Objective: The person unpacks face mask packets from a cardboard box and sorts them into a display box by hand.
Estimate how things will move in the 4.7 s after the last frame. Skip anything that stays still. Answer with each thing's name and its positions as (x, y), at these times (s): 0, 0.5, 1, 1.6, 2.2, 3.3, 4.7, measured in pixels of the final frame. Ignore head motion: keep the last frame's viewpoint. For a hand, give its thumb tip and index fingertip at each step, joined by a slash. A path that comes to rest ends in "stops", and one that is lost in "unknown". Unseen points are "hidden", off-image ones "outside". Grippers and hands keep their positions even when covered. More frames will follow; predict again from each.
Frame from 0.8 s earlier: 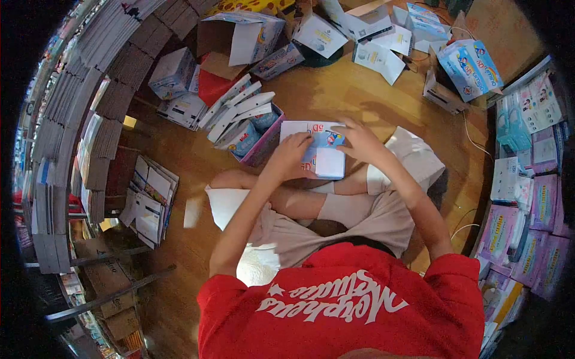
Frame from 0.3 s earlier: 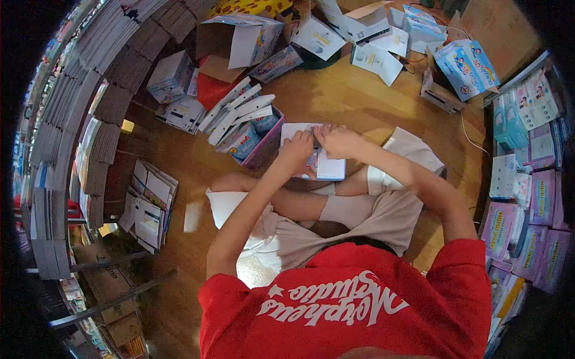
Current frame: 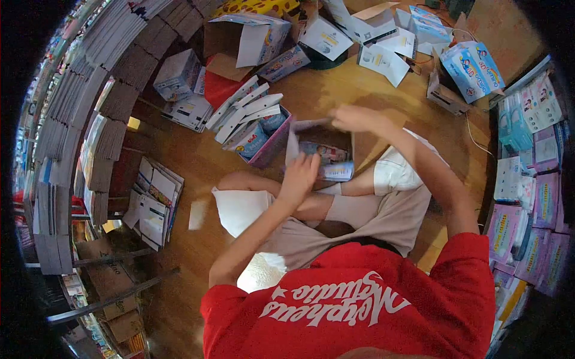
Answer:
blue and white printed cardboard box: (321, 151) (321, 148) (322, 145) (319, 147) (337, 151) (368, 113) (385, 83)
blue cartoon face mask packet with white header: (323, 153) (323, 153) (323, 153) (319, 154) (344, 142) (407, 106) (284, 96)
left hand: (317, 177)/(314, 162) (324, 192)/(313, 171) (326, 186)/(284, 147) (326, 187)/(286, 149) (330, 193)/(301, 150) (323, 180)/(300, 152) (262, 112)/(265, 104)
right hand: (333, 124)/(334, 118) (338, 110)/(334, 98) (356, 169)/(358, 151) (318, 153)/(312, 127) (329, 145)/(336, 132) (418, 102)/(427, 92) (294, 100)/(290, 80)

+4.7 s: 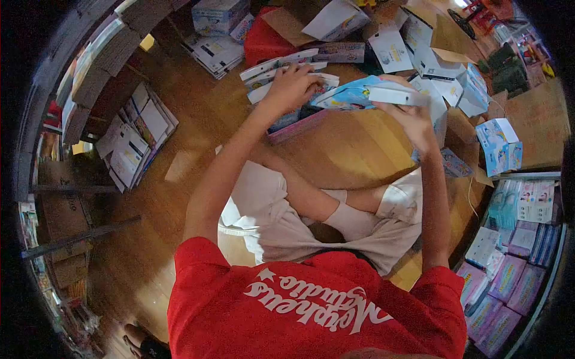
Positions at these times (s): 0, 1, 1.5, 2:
blue cartoon face mask packet with white header: (364, 93) (322, 101) (314, 101) (312, 101)
left hand: (312, 91)/(318, 84) (277, 114)/(274, 93) (274, 119)/(277, 92) (271, 113)/(277, 94)
right hand: (375, 104)/(378, 81) (329, 106)/(328, 90) (332, 101)/(318, 90) (324, 96)/(317, 92)

